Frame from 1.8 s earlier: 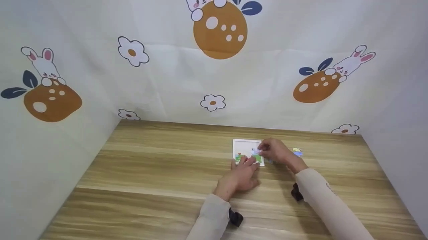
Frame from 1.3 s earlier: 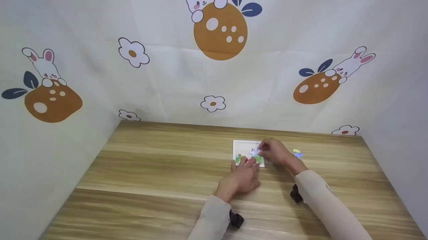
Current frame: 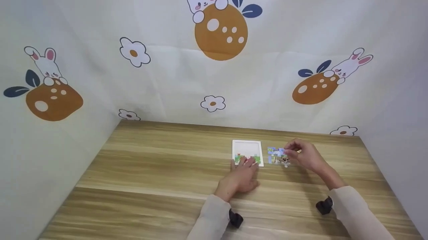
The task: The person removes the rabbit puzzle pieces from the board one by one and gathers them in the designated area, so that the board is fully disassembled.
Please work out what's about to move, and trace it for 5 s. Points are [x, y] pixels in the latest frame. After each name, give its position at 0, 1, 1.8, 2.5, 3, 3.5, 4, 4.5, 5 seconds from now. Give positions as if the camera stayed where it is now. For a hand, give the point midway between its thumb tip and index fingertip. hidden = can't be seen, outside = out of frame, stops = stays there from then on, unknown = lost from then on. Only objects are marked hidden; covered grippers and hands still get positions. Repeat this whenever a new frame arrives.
light blue puzzle piece: [281, 153] [300, 163] stops
left hand: [256, 175] [256, 175] [256, 175] [257, 175] [262, 179] [261, 181] stops
right hand: [282, 153] [300, 163] [297, 164] [291, 157] [268, 153] [249, 153] [244, 155] [242, 155] [238, 157]

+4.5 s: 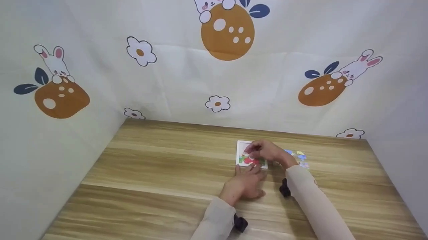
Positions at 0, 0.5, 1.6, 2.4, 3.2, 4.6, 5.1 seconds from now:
green corner puzzle piece with red patch: [243, 159] [242, 159] [250, 156] [273, 169] [280, 174] stops
right hand: [246, 156] [242, 157] [249, 151] [272, 165] [277, 172] [257, 157] [251, 160]

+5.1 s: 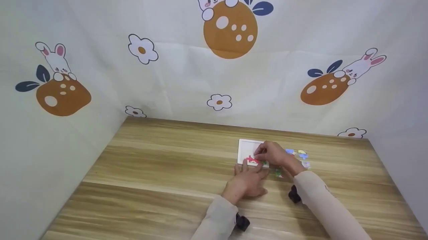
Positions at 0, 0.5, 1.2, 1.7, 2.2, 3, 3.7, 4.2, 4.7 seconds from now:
red puzzle piece: [253, 160] [252, 160] [260, 157] [278, 160] [291, 171] [291, 174] stops
right hand: [253, 158] [253, 159] [261, 157] [279, 161] [291, 171] [291, 174] [284, 166] [267, 158] [259, 161]

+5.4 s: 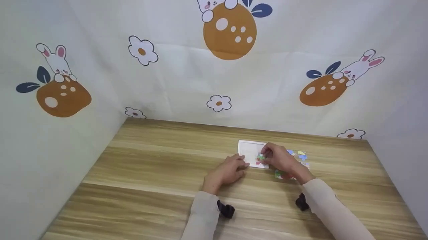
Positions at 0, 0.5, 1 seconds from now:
green corner puzzle piece: [261, 159] [273, 161] [296, 164]
right hand: [259, 160] [273, 159] [296, 165]

